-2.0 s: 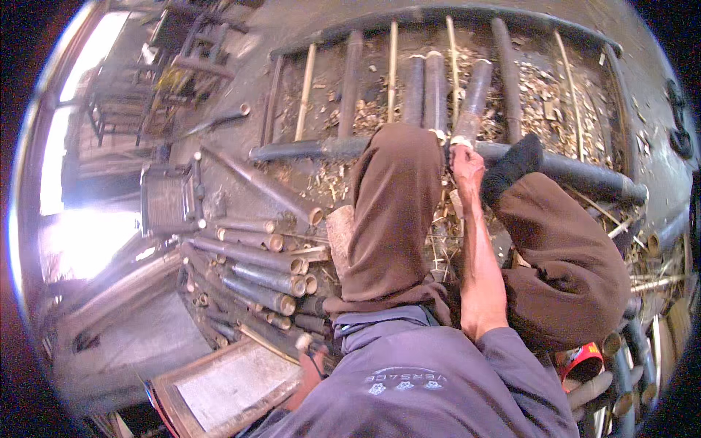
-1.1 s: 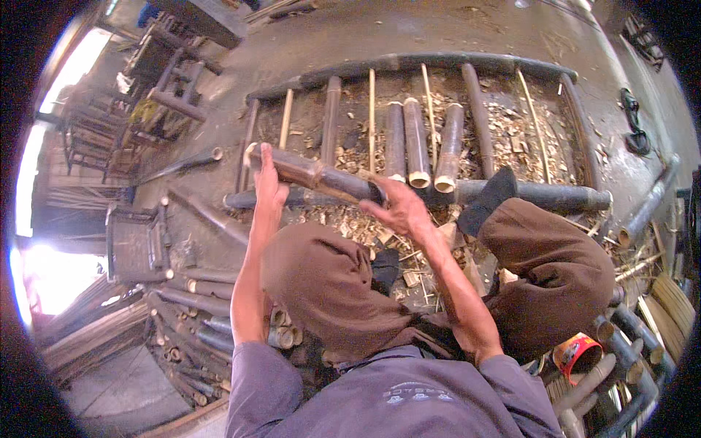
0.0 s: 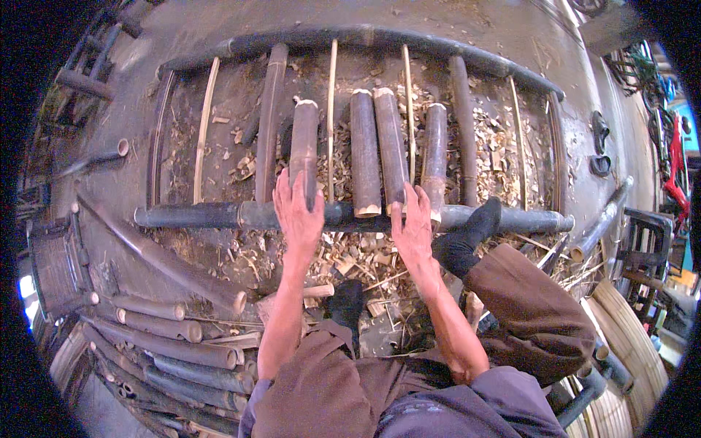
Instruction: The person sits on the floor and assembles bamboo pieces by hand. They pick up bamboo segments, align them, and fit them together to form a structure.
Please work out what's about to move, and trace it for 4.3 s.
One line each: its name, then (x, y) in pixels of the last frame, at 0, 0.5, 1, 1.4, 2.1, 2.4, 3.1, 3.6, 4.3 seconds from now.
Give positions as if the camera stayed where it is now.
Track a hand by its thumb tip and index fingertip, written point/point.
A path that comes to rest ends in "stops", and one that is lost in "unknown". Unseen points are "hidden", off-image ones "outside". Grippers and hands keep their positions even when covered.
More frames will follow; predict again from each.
dark bamboo segment with a pale side strip: (365, 153) (358, 150) (348, 160) (352, 163) (341, 145) (415, 154) (437, 168) (435, 164) (440, 142)
thick brown bamboo segment with carved ends: (391, 151) (384, 147) (401, 166) stops
bamboo segment with a tan node near one end: (435, 161) (435, 161) (432, 158) (431, 161) (358, 138) (344, 152) (357, 168) (353, 167) (419, 142)
bamboo segment with a middle node and pale streak: (303, 155) (284, 166) stops
left hand: (316, 194)/(298, 170) (363, 192)/(348, 174) (344, 197)/(336, 191) (352, 200)/(347, 195) (328, 221)/(319, 199) (328, 213)/(314, 194) (363, 228)/(337, 208) (356, 227)/(338, 207) (383, 219)/(360, 195)
right hand: (399, 205)/(412, 184) (383, 191)/(396, 167) (420, 203)/(446, 182) (430, 199)/(445, 182) (348, 219)/(363, 189) (398, 198)/(421, 176) (442, 201)/(440, 190) (443, 195)/(456, 177) (415, 192)/(436, 169)

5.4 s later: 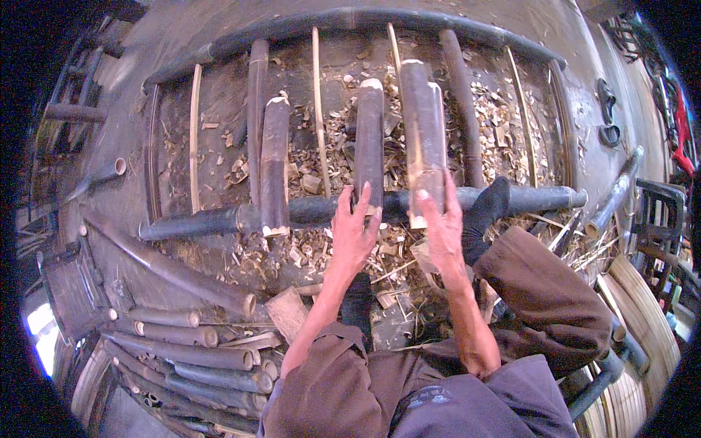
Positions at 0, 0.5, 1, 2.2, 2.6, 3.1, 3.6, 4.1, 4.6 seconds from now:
dark bamboo segment with a pale side strip: (439, 120) (439, 120) (430, 144) (349, 143) (300, 164) (278, 167) stops
thick brown bamboo segment with carved ends: (369, 148) (350, 150) (360, 142) stops
bamboo segment with a tan node near one end: (421, 142) (332, 140) (344, 141) (344, 141) (344, 141) (344, 141) (332, 154) stops
bamboo segment with a middle node and pale streak: (275, 165) (275, 165) (273, 158) (273, 170) (257, 174) (381, 148) (434, 152) stops
left hand: (376, 215)/(363, 186) (343, 206)/(316, 182) (290, 215)/(259, 192) (264, 211)/(271, 201) (250, 227)/(262, 213) (326, 210)/(321, 193) (317, 196)/(337, 194) (316, 197)/(333, 195) (311, 196)/(333, 196)
right hand: (421, 194)/(440, 170) (371, 213)/(380, 186) (428, 185)/(449, 163) (360, 203)/(382, 169) (303, 223)/(323, 185) (373, 195)/(403, 163) (428, 186)/(450, 162) stops

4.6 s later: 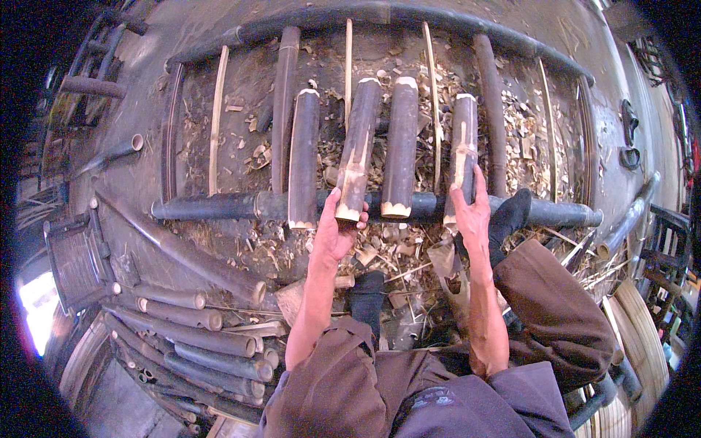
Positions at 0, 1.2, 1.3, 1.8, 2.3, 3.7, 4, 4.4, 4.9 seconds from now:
dark bamboo segment with a pale side strip: (303, 159) (303, 159) (302, 152) (300, 158) (344, 153) (379, 155) stops
bamboo segment with a tan node near one end: (358, 150) (375, 151) (375, 151) (374, 147) (405, 134) (301, 182) (323, 181) (346, 177) (341, 180)
left hand: (334, 190)/(356, 191) (334, 195)/(305, 180) (314, 193)/(282, 175) (299, 201)/(299, 189) (351, 206)/(338, 187) (319, 212)/(312, 198) (337, 213)/(329, 199) (352, 215)/(337, 200) (345, 209)/(339, 197)
right hand: (455, 186)/(477, 167) (458, 187)/(478, 168) (457, 187)/(477, 168) (371, 221)/(371, 192) (425, 187)/(427, 165) (436, 204)/(468, 180) (441, 207)/(471, 183) (429, 207)/(454, 179) (433, 206)/(459, 181)

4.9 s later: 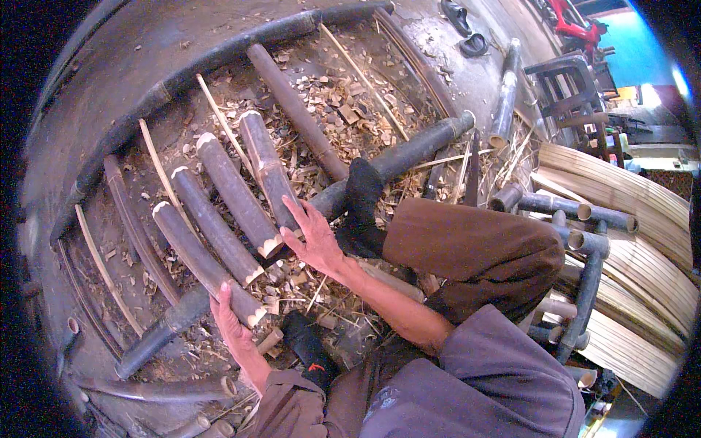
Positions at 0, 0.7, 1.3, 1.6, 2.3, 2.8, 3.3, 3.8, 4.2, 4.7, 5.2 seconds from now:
dark bamboo segment with a pale side strip: (217, 226) (217, 226) (217, 226) (217, 226) (217, 226) (217, 226) (217, 226) (217, 226) (216, 213) (219, 206) (209, 216)
bamboo segment with a tan node near one end: (206, 264) (207, 261) (205, 240) (262, 178) (263, 190) (263, 190) (269, 182) (266, 175) (265, 174) (256, 174) (255, 183)
bamboo segment with a middle node and pale streak: (269, 172) (264, 176) (281, 158) (306, 105) (152, 305) (138, 316) stops
left hand: (223, 285)/(218, 276) (234, 281)/(223, 273) (240, 260)/(235, 249) (295, 210)/(269, 200) (183, 306)/(159, 305) (174, 336)/(147, 337) (171, 329)/(145, 334) (185, 301)/(159, 302) (261, 243)/(218, 234) (253, 238)/(219, 230) (221, 243)/(226, 234)
right hand: (283, 233)/(289, 196) (293, 226)/(295, 195) (321, 193)/(321, 172) (364, 155)/(360, 126) (263, 257)/(254, 247) (308, 201)/(306, 182) (307, 203)/(312, 178) (295, 219)/(302, 180) (303, 223)/(305, 184) (292, 213)/(292, 190) (260, 239)/(248, 212)

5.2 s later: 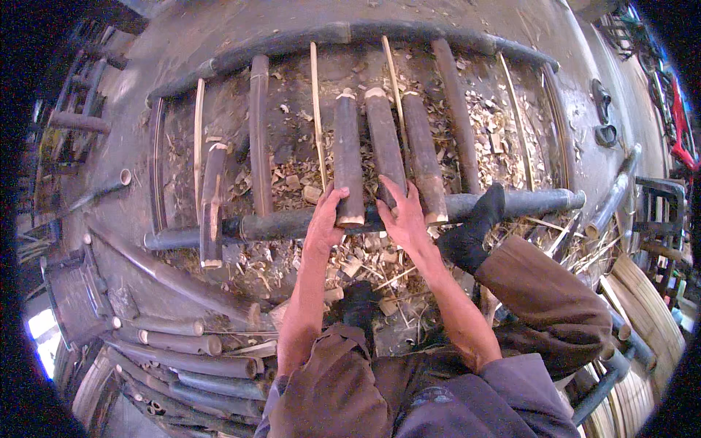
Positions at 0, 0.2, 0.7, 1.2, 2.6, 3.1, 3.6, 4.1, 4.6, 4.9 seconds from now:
dark bamboo segment with a pale side strip: (348, 159) (346, 160) (319, 166) (292, 162) stops
thick brown bamboo segment with carved ends: (387, 151) (393, 157) (402, 157) (313, 185) (326, 209) (329, 213) (330, 215) (342, 156) (660, 220) (685, 261)
bamboo segment with a tan node near one end: (424, 157) (424, 157) (424, 157) (424, 157) (425, 148) (468, 132) (495, 128) stops
left hand: (347, 187)/(350, 182) (331, 178)/(356, 186) (321, 197)/(319, 192) (325, 189)/(323, 182) (323, 203)/(320, 198) (323, 205)/(324, 202) (329, 205)/(326, 200) (316, 179)/(334, 167) (334, 224)/(329, 188) (344, 235)/(342, 197)
right hand: (385, 203)/(388, 175) (405, 191)/(409, 172) (432, 190)/(402, 190) (352, 261)/(366, 211) (420, 195)/(445, 164) (469, 173)/(480, 151) (497, 161)/(507, 148) (364, 261)/(387, 203) (637, 298)/(672, 238) (683, 300)/(661, 243)

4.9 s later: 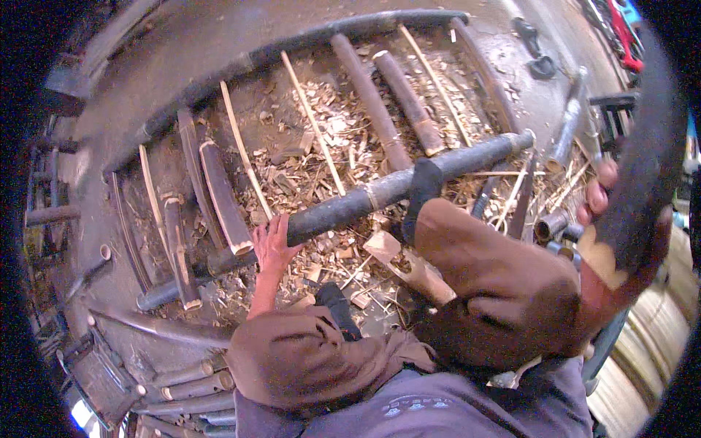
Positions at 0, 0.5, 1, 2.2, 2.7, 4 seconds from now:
thick brown bamboo segment with carved ends: (646, 164) (619, 142) (661, 211) (382, 161) (383, 156) (396, 138)
left hand: (299, 248)/(284, 216) (297, 254)/(285, 220) (211, 261)/(194, 235) (419, 171)/(385, 122) (416, 173)/(385, 129) (420, 168)/(394, 128)
right hand: (657, 211)/(604, 154) (632, 185)/(596, 152) (668, 220)/(644, 173) (379, 294)/(377, 281) (362, 288)/(360, 277) (365, 282)/(363, 270)

